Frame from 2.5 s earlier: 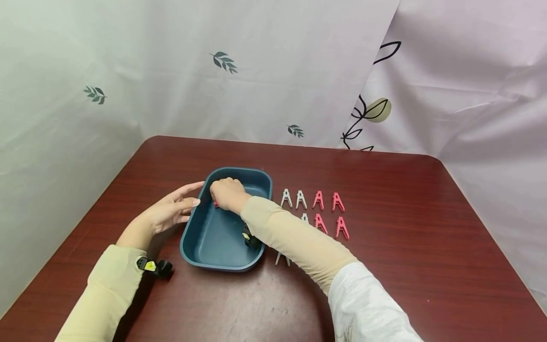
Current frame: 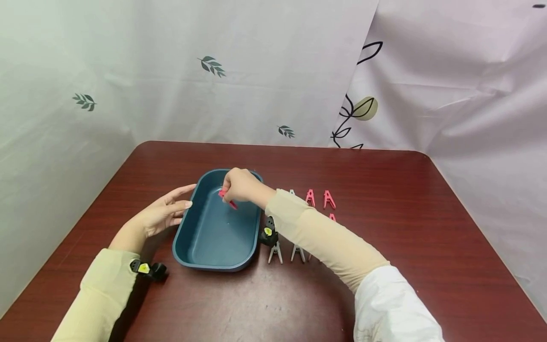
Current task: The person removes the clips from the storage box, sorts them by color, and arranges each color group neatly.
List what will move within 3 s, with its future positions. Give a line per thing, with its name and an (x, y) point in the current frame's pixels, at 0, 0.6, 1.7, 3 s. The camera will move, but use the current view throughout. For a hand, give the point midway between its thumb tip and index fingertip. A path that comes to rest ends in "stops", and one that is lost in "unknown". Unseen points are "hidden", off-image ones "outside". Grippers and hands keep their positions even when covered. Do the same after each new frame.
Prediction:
pink plastic clip: (227, 199) (243, 195) (294, 205) (336, 246)
right hand: (219, 201) (235, 193) (289, 204) (332, 244)

